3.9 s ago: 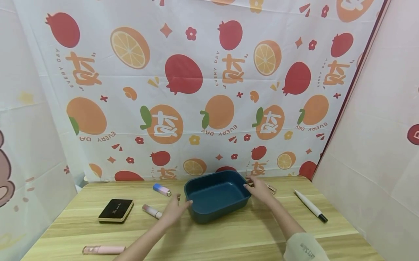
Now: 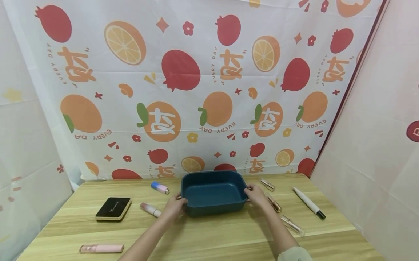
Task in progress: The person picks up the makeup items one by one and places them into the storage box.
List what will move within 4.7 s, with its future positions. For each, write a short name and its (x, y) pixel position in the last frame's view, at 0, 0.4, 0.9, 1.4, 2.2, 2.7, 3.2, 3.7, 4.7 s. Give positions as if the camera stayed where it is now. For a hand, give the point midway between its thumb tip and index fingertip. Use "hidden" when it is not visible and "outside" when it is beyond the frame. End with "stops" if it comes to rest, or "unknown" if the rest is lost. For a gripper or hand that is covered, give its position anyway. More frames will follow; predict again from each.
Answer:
left hand: (173, 198) (173, 197) (173, 197) (174, 200) (163, 190) (149, 185) (150, 189) (152, 194) (147, 194)
right hand: (234, 190) (232, 182) (230, 183) unknown

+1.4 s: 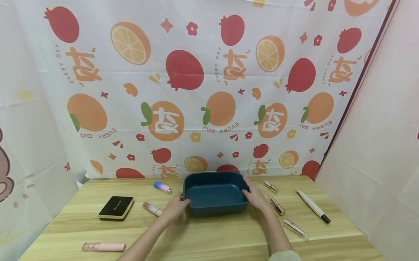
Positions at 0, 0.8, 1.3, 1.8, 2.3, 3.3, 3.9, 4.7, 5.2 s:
left hand: (176, 197) (165, 188) (152, 182) (152, 186) (155, 191) (150, 191) stops

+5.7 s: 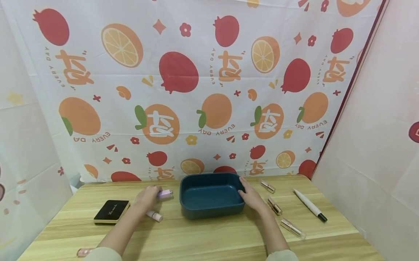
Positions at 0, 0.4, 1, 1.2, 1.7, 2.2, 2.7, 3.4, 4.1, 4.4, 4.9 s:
blue and pink gradient lip gloss: (162, 194) (164, 192) (165, 190) (165, 190) (165, 188) (167, 188) (172, 187) (177, 188) (186, 190) (189, 190) (193, 191)
left hand: (147, 197) (149, 196) (150, 193) (151, 193) (150, 191) (153, 191) (158, 189) (164, 191) (172, 192) (175, 192) (179, 194)

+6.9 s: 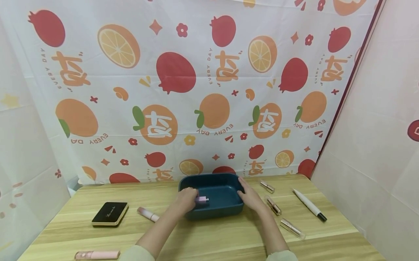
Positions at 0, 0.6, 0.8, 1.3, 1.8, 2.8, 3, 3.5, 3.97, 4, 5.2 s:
left hand: (184, 202) (185, 201) (185, 201) (186, 199) (185, 197) (177, 192) (173, 193) (160, 195) (146, 202) (145, 202) (135, 216)

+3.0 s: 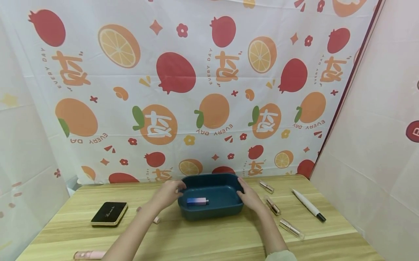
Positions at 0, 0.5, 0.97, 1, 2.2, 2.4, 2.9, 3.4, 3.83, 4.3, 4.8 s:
mauve and cream lip gloss: (148, 215) (148, 215) (148, 215) (148, 215) (149, 214) (150, 214) (152, 213) (154, 209) (157, 205) (159, 203) (162, 199)
left hand: (172, 193) (160, 195) (145, 202) (144, 202) (135, 216) (135, 216) (136, 214) (140, 210) (144, 208) (146, 206) (149, 202)

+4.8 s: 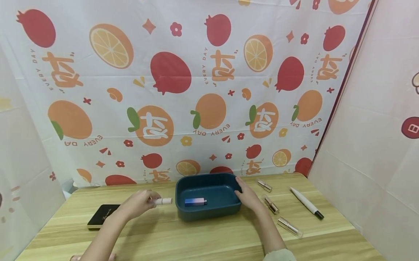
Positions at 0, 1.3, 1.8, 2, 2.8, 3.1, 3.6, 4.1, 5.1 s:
mauve and cream lip gloss: (158, 202) (174, 195) (180, 194) (183, 193) (192, 194) (194, 192) (196, 192) (199, 193) (200, 197)
left hand: (146, 205) (161, 199) (167, 197) (170, 196) (178, 196) (181, 195) (184, 194) stops

